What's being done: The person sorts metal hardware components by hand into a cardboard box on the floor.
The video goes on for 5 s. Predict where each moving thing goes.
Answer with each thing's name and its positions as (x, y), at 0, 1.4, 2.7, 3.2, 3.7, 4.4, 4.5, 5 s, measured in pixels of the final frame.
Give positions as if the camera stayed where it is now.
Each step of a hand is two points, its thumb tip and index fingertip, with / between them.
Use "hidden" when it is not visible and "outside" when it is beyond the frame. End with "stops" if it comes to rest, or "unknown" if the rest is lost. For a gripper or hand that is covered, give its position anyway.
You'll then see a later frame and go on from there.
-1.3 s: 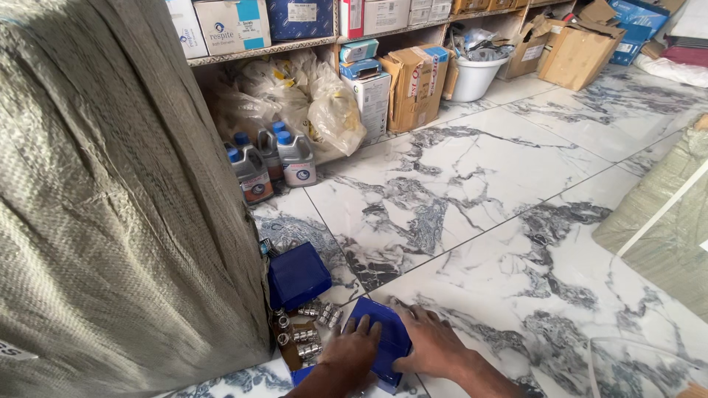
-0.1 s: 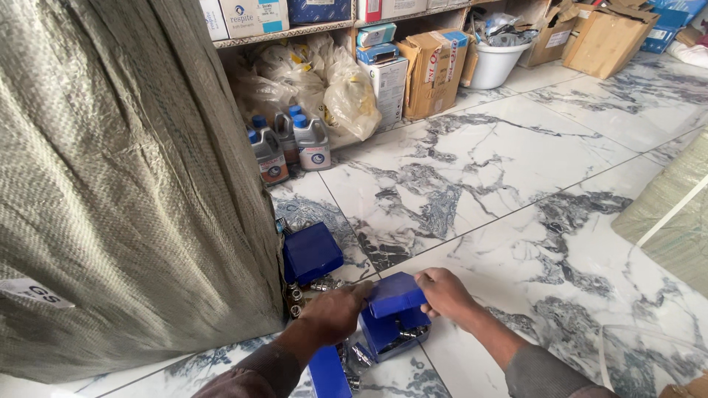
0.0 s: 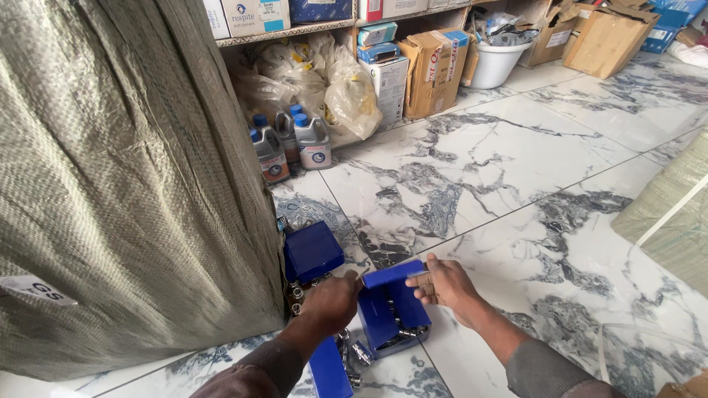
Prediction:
blue cardboard box with brown interior: (394, 311) (388, 307) (417, 316) (419, 332) (429, 342) (422, 342) stops
left hand: (361, 284)/(355, 288) (365, 314)/(361, 296) (391, 313)/(401, 271) (399, 337)/(394, 292) (414, 351)/(411, 321) (414, 385)/(403, 342) (422, 388)/(415, 344) (412, 374)/(416, 347)
right hand: (429, 255)/(417, 272) (438, 305)/(437, 292) (444, 367)/(426, 373) (432, 396)/(432, 392) (432, 340)/(423, 315) (446, 357)/(433, 334) (438, 356)/(427, 330) (432, 371)/(428, 380)

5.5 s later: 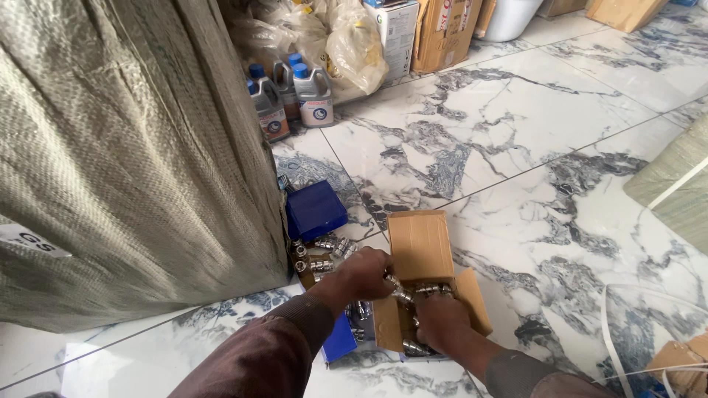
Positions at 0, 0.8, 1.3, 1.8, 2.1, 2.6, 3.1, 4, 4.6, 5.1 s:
handful of chrome fittings: (392, 284) (349, 300) (359, 300) (361, 298) (361, 298) (361, 298) hidden hidden hidden hidden
handful of chrome fittings: hidden hidden hidden (435, 330) (430, 327) (430, 326) (423, 293) (379, 298) hidden hidden
left hand: (389, 287)/(390, 282) (363, 294)/(352, 304) (371, 284)/(365, 277) (413, 323)/(412, 317) (420, 323)/(424, 322) (415, 337)/(418, 321) (416, 313)/(418, 292) (367, 289)/(362, 278) (422, 306)/(415, 297) (440, 331)/(434, 321)
right hand: (423, 330)/(419, 304) (360, 292)/(376, 285) (375, 293)/(383, 287) (429, 320)/(437, 313) (432, 327)/(427, 314) (427, 338)/(423, 307) (421, 313)/(424, 300) (378, 297)/(380, 287) (428, 305)/(432, 306) (464, 311)/(468, 316)

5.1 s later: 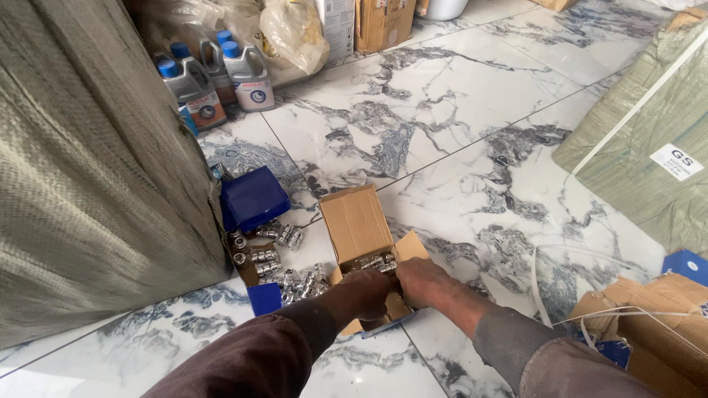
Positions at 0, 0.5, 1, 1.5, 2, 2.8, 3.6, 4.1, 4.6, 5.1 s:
chrome metal coupling: hidden hidden hidden hidden (392, 272) (374, 274) (367, 261) (371, 266) stops
left hand: (387, 309)/(382, 299) (380, 309)/(379, 300) (409, 316)/(400, 309) (415, 318)/(402, 305) (401, 307)/(394, 301) (374, 285)/(373, 275) (370, 271)/(372, 257) (370, 273)/(372, 262) stops
right hand: (410, 287)/(413, 291) (412, 287)/(414, 290) (417, 300)/(417, 294) (418, 305)/(417, 300) (406, 304)/(410, 302) (374, 284)/(375, 269) (369, 259)/(375, 266) (361, 258)/(376, 263) (369, 262)/(375, 275) (366, 254)/(379, 274)

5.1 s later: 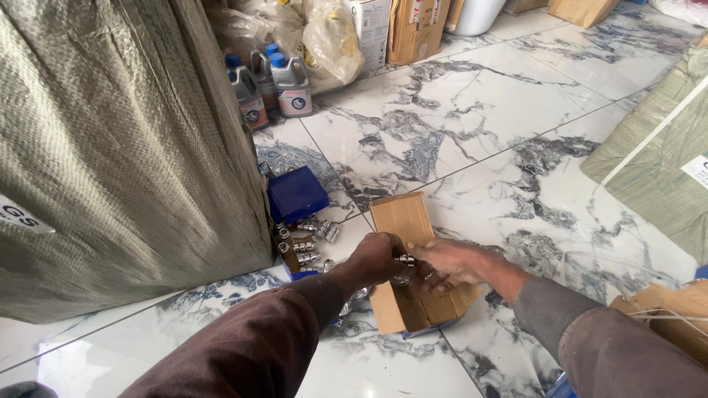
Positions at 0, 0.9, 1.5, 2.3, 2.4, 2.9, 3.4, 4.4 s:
right hand: (403, 246)/(413, 267) (401, 246)/(413, 259) (428, 246)/(430, 247) (423, 282)/(429, 283) (415, 296)/(427, 296) (414, 265)/(410, 248) (411, 244)/(420, 248) (419, 242)/(419, 270)

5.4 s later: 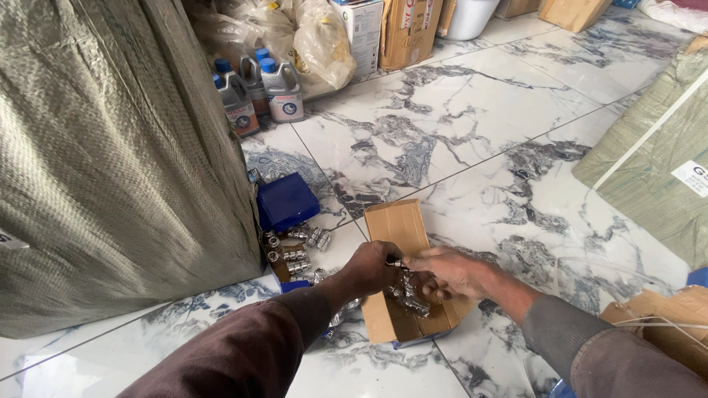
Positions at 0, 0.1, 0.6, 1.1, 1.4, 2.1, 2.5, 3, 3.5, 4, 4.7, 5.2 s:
chrome metal coupling: (398, 263) (398, 263) (409, 281) (415, 286) hidden hidden hidden hidden hidden hidden hidden hidden
chrome metal coupling: (417, 306) (417, 306) (417, 306) (417, 306) (417, 306) (421, 280) (414, 268) (409, 264) (406, 262) hidden hidden (409, 268)
left hand: (401, 272)/(404, 259) (400, 270)/(403, 258) (378, 310)/(397, 295) (392, 308)/(399, 297) (396, 308)/(405, 297) (383, 312)/(397, 297) (385, 308)/(396, 293) (384, 315)/(391, 303) (380, 298)/(411, 288) (375, 278)/(396, 259) (352, 292)/(358, 289) (387, 274)/(389, 262)
right hand: (404, 254)/(413, 269) (400, 255)/(407, 273) (428, 289)/(424, 293) (425, 287)/(431, 292) (429, 281)/(440, 279) (440, 287)/(435, 291) (441, 283)/(434, 285) (426, 275)/(427, 264) (421, 282)/(418, 293) (399, 287)/(388, 285) (387, 286)/(398, 281) (398, 273)/(403, 273)

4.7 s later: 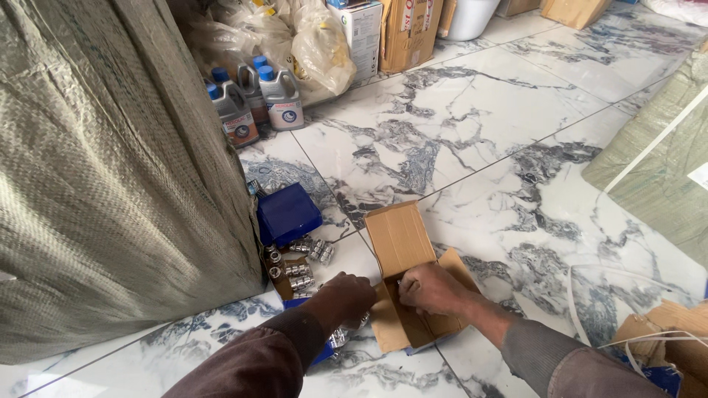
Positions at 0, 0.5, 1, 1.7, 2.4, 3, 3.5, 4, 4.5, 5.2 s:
chrome metal coupling: hidden hidden hidden hidden hidden hidden hidden (345, 269) (382, 244) (381, 273)
left hand: (356, 307)/(362, 302) (391, 289)/(393, 276) (349, 307)/(348, 292) (358, 317)/(351, 288) (345, 298)/(347, 276) (331, 317)/(336, 294) (337, 313)/(343, 293) (344, 281)/(344, 267) (383, 250)/(379, 252) (385, 279)/(375, 280)
right hand: (392, 300)/(404, 294) (403, 288)/(408, 286) (395, 304)/(397, 298) (381, 291)/(397, 296) (422, 318)/(425, 318) (415, 320)/(411, 318) (412, 323)/(410, 310) (403, 312)/(410, 309) (395, 317)/(399, 317) (393, 313)/(382, 300)

